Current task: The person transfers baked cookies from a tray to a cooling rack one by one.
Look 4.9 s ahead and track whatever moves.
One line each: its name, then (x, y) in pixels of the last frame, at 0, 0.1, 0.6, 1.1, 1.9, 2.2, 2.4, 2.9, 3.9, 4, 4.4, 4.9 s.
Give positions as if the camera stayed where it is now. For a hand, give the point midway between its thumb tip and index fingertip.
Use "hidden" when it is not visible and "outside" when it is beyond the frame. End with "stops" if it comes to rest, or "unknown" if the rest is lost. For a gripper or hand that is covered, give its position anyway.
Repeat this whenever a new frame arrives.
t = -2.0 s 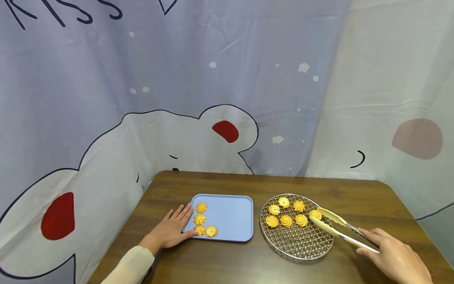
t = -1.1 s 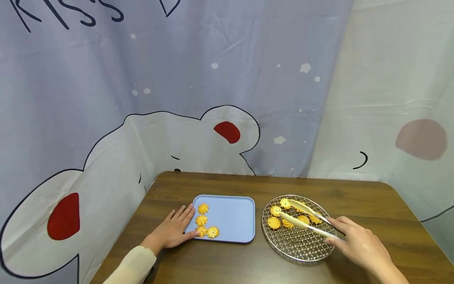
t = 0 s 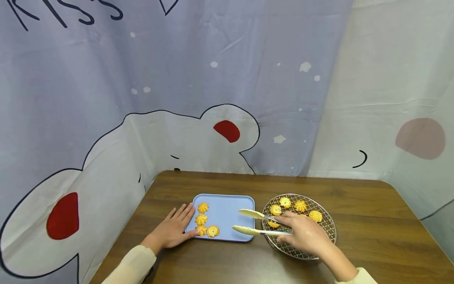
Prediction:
metal tongs with cream tips: (264, 224) (261, 226) (246, 228) (239, 227) (236, 226) (236, 225) (234, 226) (236, 224) (275, 225) (278, 225) (292, 230) (302, 237)
yellow cookie with dark specks: (213, 231) (213, 231) (213, 231) (213, 231) (212, 227) (212, 226) (213, 226) (214, 224) (249, 220) (253, 219) (265, 222) (275, 229)
right hand: (272, 226) (269, 227) (253, 228) (245, 226) (242, 226) (242, 224) (241, 225) (242, 224) (284, 230) (288, 230) (302, 236) (311, 244)

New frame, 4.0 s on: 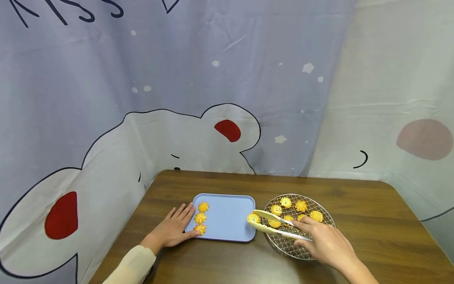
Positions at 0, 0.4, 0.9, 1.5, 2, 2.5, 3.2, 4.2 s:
metal tongs with cream tips: (279, 226) (293, 231) (303, 237) (308, 242) (307, 241) (287, 227) (256, 216) (226, 206)
yellow cookie with dark specks: (254, 219) (266, 222) (276, 230) (280, 234) stops
right hand: (289, 231) (303, 236) (312, 244) (318, 249) (316, 248) (296, 231) (265, 218) (232, 207)

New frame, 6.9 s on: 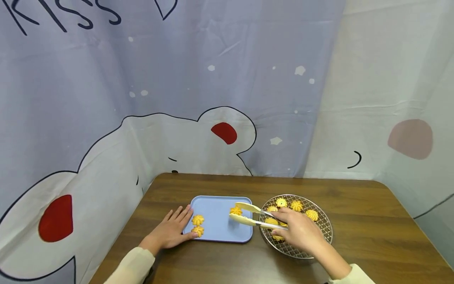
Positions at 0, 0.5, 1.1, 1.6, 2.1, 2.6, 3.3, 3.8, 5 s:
metal tongs with cream tips: (258, 217) (274, 222) (291, 227) (307, 236) (321, 243) (324, 245) (316, 240) (287, 229) (234, 221)
yellow swirl cookie: (236, 211) (250, 215) (266, 219) (281, 225) (292, 230) (296, 233) stops
right hand: (267, 220) (283, 226) (300, 234) (317, 244) (330, 251) (332, 252) (324, 247) (296, 232) (242, 220)

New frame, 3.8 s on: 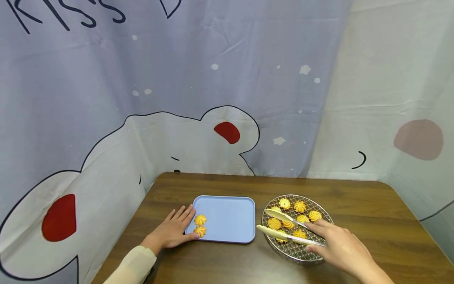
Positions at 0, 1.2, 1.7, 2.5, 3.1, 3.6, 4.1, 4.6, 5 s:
metal tongs with cream tips: (290, 230) (237, 222) (229, 219) (222, 217) (222, 217) (222, 216) (227, 217) (239, 217) (254, 219)
yellow swirl cookie: (201, 221) (201, 221) (201, 221) (201, 221) (202, 218) (202, 217) (206, 216) (217, 214) (230, 215)
right hand: (300, 234) (245, 221) (236, 218) (229, 217) (229, 217) (229, 217) (235, 216) (248, 218) (261, 222)

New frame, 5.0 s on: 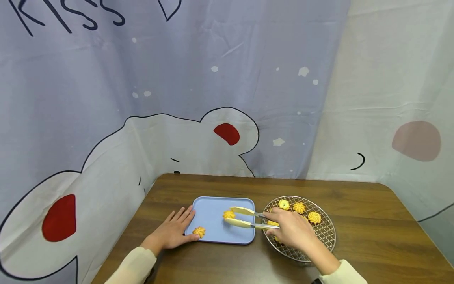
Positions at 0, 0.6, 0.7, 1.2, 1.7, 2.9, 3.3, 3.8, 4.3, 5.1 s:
metal tongs with cream tips: (253, 219) (271, 223) (273, 223) (292, 227) (312, 233) (346, 248) (346, 248) (347, 249) (321, 236) (277, 228)
yellow swirl cookie: (229, 215) (244, 217) (247, 217) (264, 217) (283, 220) (313, 233) stops
right hand: (261, 222) (279, 227) (282, 228) (302, 233) (322, 240) (354, 257) (354, 257) (355, 257) (331, 243) (286, 231)

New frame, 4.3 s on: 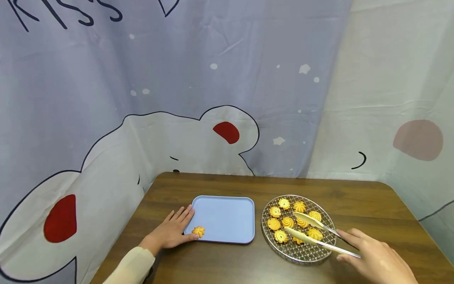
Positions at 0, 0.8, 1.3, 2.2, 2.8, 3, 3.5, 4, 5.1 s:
metal tongs with cream tips: (321, 236) (277, 228) (256, 226) (230, 224) (222, 223) (222, 222) (219, 225) (219, 223) (221, 221)
yellow swirl cookie: (199, 231) (199, 231) (199, 231) (199, 231) (199, 231) (199, 231) (199, 227) (199, 225) (201, 221)
right hand: (331, 244) (286, 231) (263, 227) (237, 224) (230, 224) (229, 223) (227, 224) (226, 223) (229, 221)

